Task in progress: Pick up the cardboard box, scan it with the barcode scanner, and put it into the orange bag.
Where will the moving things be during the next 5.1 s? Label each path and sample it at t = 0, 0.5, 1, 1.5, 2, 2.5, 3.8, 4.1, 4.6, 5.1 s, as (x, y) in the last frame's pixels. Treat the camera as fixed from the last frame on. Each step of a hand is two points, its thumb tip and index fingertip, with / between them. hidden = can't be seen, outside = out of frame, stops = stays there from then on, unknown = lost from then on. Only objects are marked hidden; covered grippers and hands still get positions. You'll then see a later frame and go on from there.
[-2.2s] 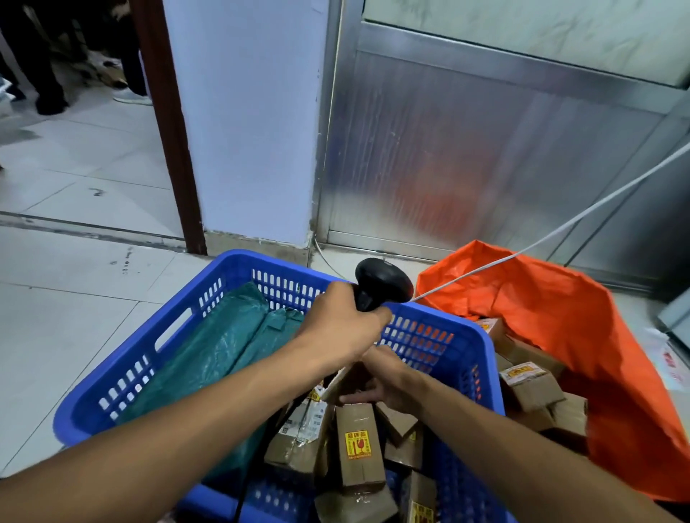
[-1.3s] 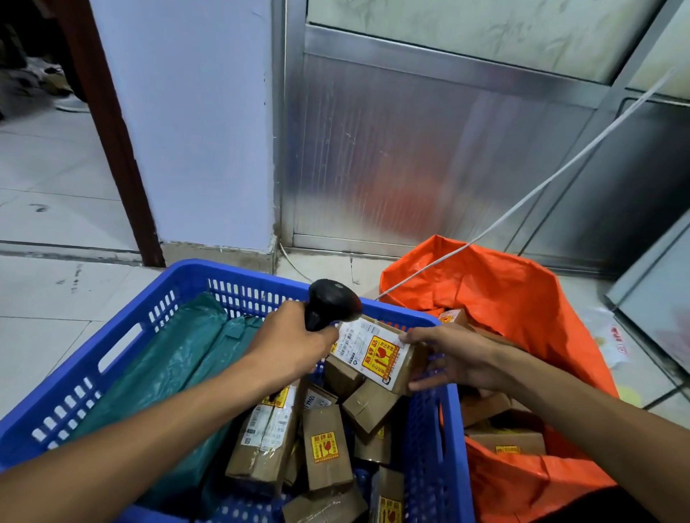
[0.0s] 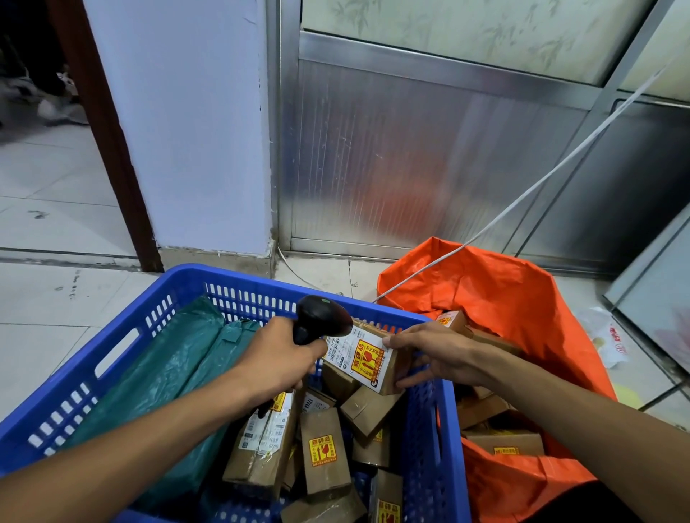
cardboard box with white label and yellow fragile stickers: (363, 356) (362, 358) (363, 357) (404, 319) (480, 309) (533, 349) (503, 355) stops
right hand: (383, 345)/(384, 348) (381, 346)/(381, 348) (383, 346)/(383, 349) (423, 318)/(423, 322) (491, 309)/(496, 315) (525, 341)/(545, 350) (401, 367)/(402, 366) (346, 443)/(350, 430) (319, 463)/(334, 441) (305, 477)/(336, 431)

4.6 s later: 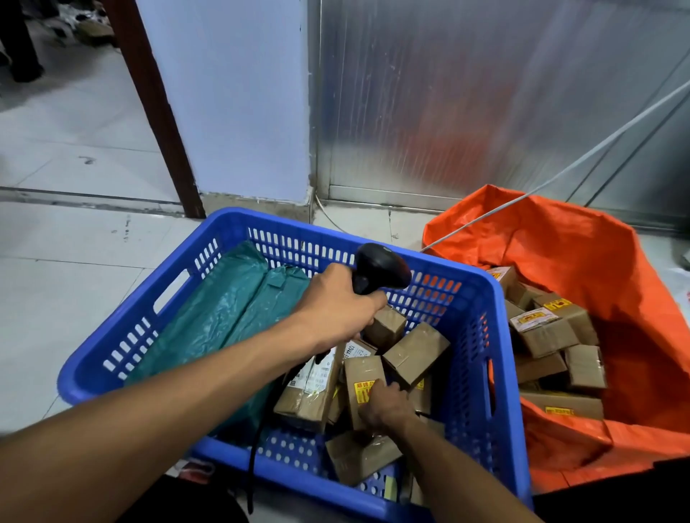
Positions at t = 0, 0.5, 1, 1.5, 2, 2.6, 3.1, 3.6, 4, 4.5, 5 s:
long cardboard box with yellow fragile stickers: (365, 390) (367, 386) (373, 371) (427, 314) (452, 295) (444, 282) (434, 295) stops
left hand: (376, 295)/(373, 304) (378, 298)/(371, 305) (379, 295)/(372, 306) (383, 293)/(378, 304) (385, 290)/(380, 304) (377, 285)/(375, 299) (378, 287)/(374, 304) (379, 291)/(375, 306) (380, 291)/(377, 305) (383, 293)/(379, 306) (389, 295)/(387, 308)
right hand: (363, 406)/(377, 387) (349, 417)/(378, 378) (376, 349)/(379, 375) (439, 287)/(437, 305) (476, 278)/(462, 295) (475, 271)/(456, 285) (464, 279)/(444, 295) (461, 281)/(441, 296) stops

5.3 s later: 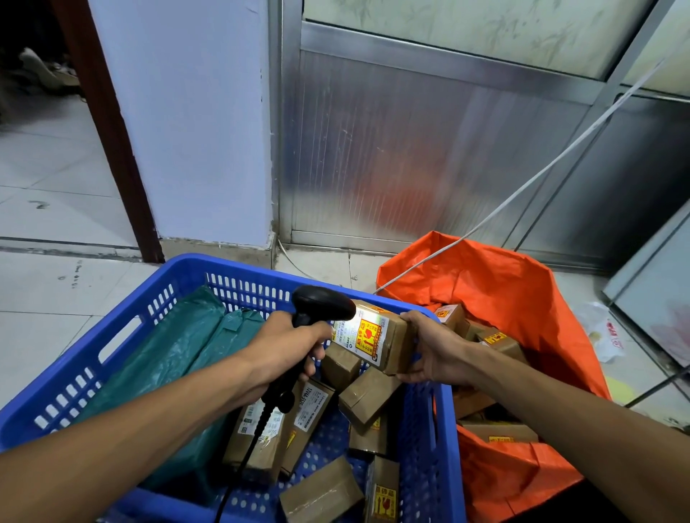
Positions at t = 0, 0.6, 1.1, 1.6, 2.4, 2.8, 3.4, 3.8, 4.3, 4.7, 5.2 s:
black barcode scanner: (321, 305) (319, 305) (319, 305) (319, 304) (319, 305) (318, 310) (323, 319) (327, 324) (327, 323) (320, 310) (317, 309)
long cardboard box with yellow fragile stickers: (371, 335) (371, 337) (371, 337) (388, 325) (397, 312) (446, 285) (542, 343) (523, 339) (520, 359) (522, 387) (522, 387)
left hand: (331, 330)/(328, 342) (329, 329)/(326, 342) (327, 332)/(324, 344) (324, 332)/(322, 341) (323, 332)/(322, 345) (322, 335)/(321, 346) (324, 345)/(322, 358) (327, 351)/(325, 362) (327, 350)/(327, 359) (321, 336)/(320, 348) (320, 335)/(319, 346)
right hand: (398, 320)/(384, 333) (397, 320)/(384, 334) (397, 321)/(384, 333) (419, 307)/(405, 324) (429, 295)/(415, 314) (475, 273)/(459, 292) (537, 326)/(542, 338) (530, 317)/(535, 340) (509, 335)/(515, 345) (445, 313)/(444, 320) (354, 459)/(362, 451)

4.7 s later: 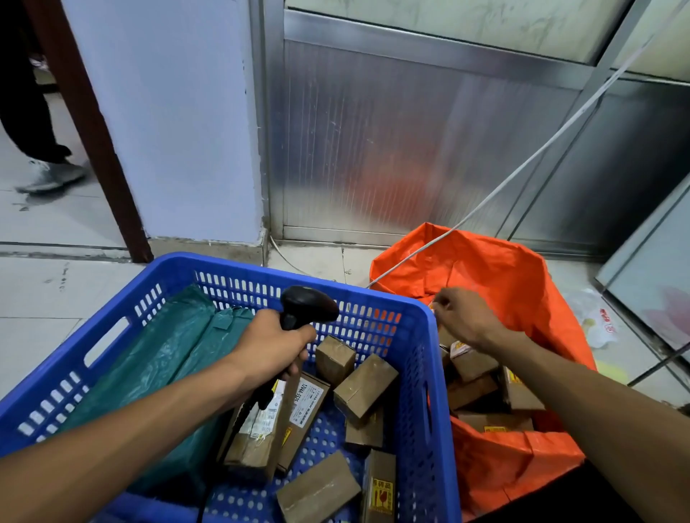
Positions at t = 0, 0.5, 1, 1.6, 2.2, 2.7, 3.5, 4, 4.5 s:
black barcode scanner: (307, 306) (304, 305) (307, 307) (312, 306) (319, 301) (323, 307) (343, 335) (350, 345) (348, 345)
cardboard box with white label and yellow fragile stickers: (378, 488) (378, 488) (364, 507) (355, 496) (354, 408) (372, 356) (387, 361) stops
left hand: (309, 333)/(308, 344) (307, 332)/(307, 343) (311, 333)/(309, 346) (315, 331)/(311, 345) (320, 328)/(319, 339) (323, 335)/(319, 349) (332, 362)/(318, 367) (340, 374)/(321, 377) (341, 373)/(319, 376)
right hand: (437, 305)/(435, 312) (348, 454)/(357, 446) (356, 464)/(372, 442) (364, 502)/(364, 461) (367, 410)/(371, 378) (388, 357)/(390, 327) (415, 365)/(400, 332) stops

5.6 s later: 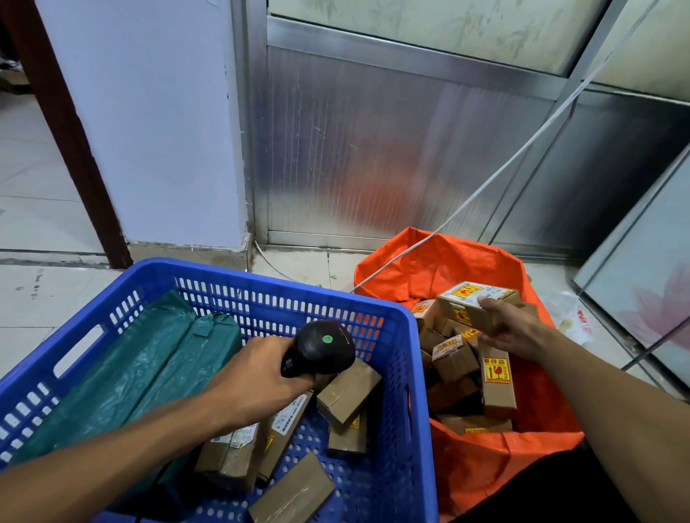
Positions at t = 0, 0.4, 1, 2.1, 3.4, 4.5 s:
black barcode scanner: (321, 347) (321, 349) (322, 352) (309, 342) (284, 327) (290, 319)
cardboard box with white label and yellow fragile stickers: (478, 305) (525, 309) (509, 333) (519, 406) stops
taped cardboard box with white shipping label: (348, 393) (348, 393) (348, 393) (348, 393) (334, 378) (335, 381)
left hand: (314, 373)/(300, 380) (314, 377)/(301, 378) (310, 378)/(300, 378) (304, 368)/(289, 371) (282, 349)/(260, 358) (287, 347)/(277, 358)
right hand: (474, 303)/(488, 306) (504, 322)/(551, 305) (492, 351)/(522, 308) (411, 321)/(411, 320) (320, 423)/(316, 385) (349, 387)/(358, 367)

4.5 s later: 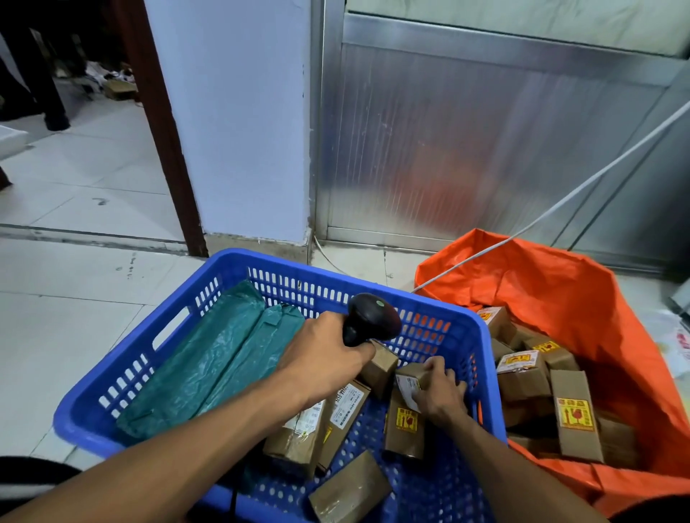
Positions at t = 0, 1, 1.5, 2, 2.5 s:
black barcode scanner: (372, 318) (343, 298) (362, 289) (368, 297) (371, 302)
taped cardboard box with white shipping label: (418, 387) (414, 324) (427, 285) (427, 266) (429, 270)
left hand: (369, 346)/(357, 355) (342, 328)/(326, 342) (360, 326)/(363, 331) (367, 331)/(368, 340) (369, 333)/(369, 345)
right hand: (414, 392)/(424, 372) (431, 316)/(433, 307) (449, 290)/(449, 272) (449, 283)/(456, 259) (449, 286)/(458, 260)

